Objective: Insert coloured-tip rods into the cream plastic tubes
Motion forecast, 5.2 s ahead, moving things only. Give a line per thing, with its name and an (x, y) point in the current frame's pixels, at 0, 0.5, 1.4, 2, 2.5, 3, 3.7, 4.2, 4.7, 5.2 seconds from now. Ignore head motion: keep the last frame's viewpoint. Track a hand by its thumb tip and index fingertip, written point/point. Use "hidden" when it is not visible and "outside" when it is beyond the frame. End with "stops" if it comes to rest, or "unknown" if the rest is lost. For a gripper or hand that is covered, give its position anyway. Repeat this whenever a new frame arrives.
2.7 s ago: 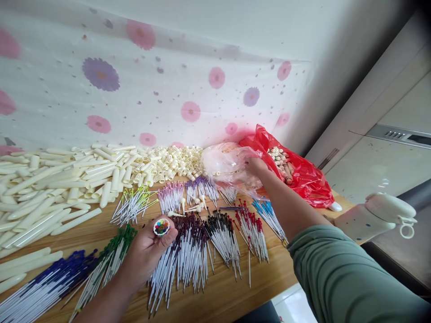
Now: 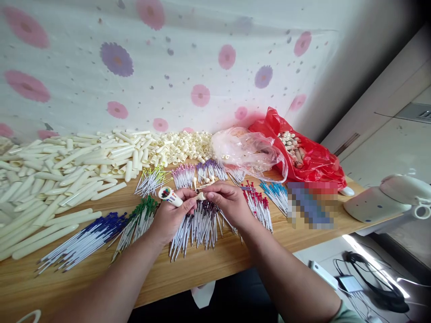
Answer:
cream plastic tube filled with coloured-tip rods: (171, 197) (184, 205) (192, 210) (184, 202) stops
small cream plastic plunger with cap: (200, 196) (206, 205) (212, 213) (208, 203) stops
left hand: (196, 200)/(196, 199) (205, 208)/(202, 214) (209, 215)/(207, 220) (205, 209)/(202, 213) (205, 209)/(203, 211) (203, 208)/(201, 212) (206, 209)/(202, 214) (204, 209)/(201, 213) stops
right hand: (207, 195)/(203, 192) (208, 196)/(215, 209) (215, 209)/(221, 219) (346, 227)/(338, 223) (337, 227)/(328, 222) (335, 226)/(326, 222) stops

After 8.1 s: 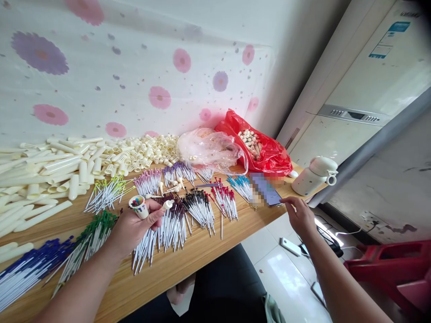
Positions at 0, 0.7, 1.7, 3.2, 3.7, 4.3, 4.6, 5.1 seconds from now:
cream plastic tube filled with coloured-tip rods: (139, 207) (140, 208) (142, 213) (154, 217) (156, 220) (145, 218) stops
small cream plastic plunger with cap: (168, 205) (168, 205) (167, 214) (172, 214) (172, 211) (167, 208) (148, 222) (134, 225)
left hand: (164, 211)/(159, 220) (164, 211)/(159, 221) (166, 217)/(162, 224) (169, 217)/(164, 226) (167, 215)/(164, 222) (166, 212)/(168, 213) (161, 211)/(166, 211) (159, 213)/(161, 220)
right hand: (287, 203)/(283, 202) (281, 200)/(277, 199) (174, 211)/(171, 213) (176, 212)/(177, 216) (177, 206)/(178, 212) (175, 206)/(173, 210) (162, 222)/(159, 224) (141, 231)/(140, 230)

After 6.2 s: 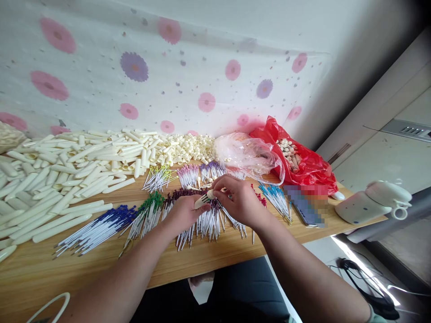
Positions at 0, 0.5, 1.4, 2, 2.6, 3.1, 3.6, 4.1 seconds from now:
cream plastic tube filled with coloured-tip rods: (201, 202) (208, 198) (210, 198) (213, 206) (226, 227) (235, 235) (280, 187) hidden
small cream plastic plunger with cap: (211, 194) (217, 191) (216, 189) (215, 191) (229, 198) (241, 207) (302, 179) hidden
left hand: (211, 204)/(199, 212) (208, 200)/(206, 211) (209, 199)/(210, 209) (212, 196)/(218, 213) (221, 207)/(237, 221) (241, 224)/(239, 233) (239, 216)/(238, 208) (204, 183)/(201, 184)
right hand: (216, 192)/(215, 196) (223, 188)/(222, 191) (220, 185)/(220, 187) (258, 218)/(253, 213) (267, 230)/(259, 220) (251, 215)/(243, 200) (304, 182)/(300, 176) unknown

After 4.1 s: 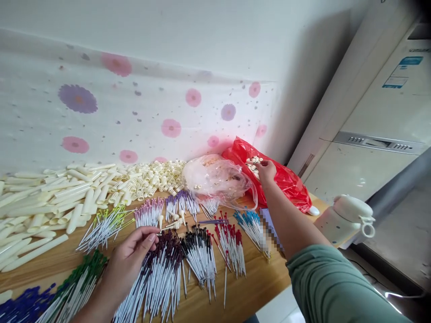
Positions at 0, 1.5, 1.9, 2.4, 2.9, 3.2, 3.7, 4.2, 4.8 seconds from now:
left hand: (156, 234)/(157, 232) (158, 240)/(159, 237) (157, 240)/(159, 236) (158, 241)/(158, 236) (158, 241)/(159, 237) stops

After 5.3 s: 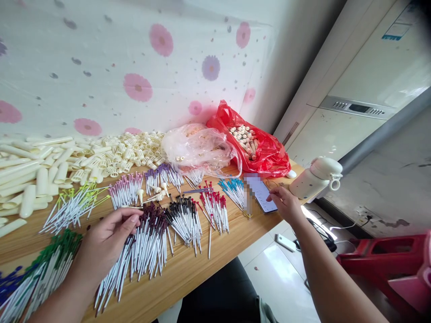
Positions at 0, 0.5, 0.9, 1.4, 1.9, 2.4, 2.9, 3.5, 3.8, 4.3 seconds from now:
left hand: (136, 218)/(137, 214) (136, 218)/(138, 214) (137, 217)/(139, 214) (137, 217)/(139, 214) (136, 217)/(138, 214) (134, 219)/(137, 215) (135, 221)/(139, 217) (136, 221)/(140, 218) (133, 220)/(137, 217) (75, 217)/(78, 212)
right hand: (272, 194)/(269, 194) (272, 192)/(269, 191) (274, 196)/(271, 196) (278, 196)/(274, 197) (283, 199)/(280, 198) (286, 193)/(283, 191) (282, 192)/(278, 189) (198, 218)/(193, 219) (199, 204)/(192, 206) (202, 198)/(198, 199)

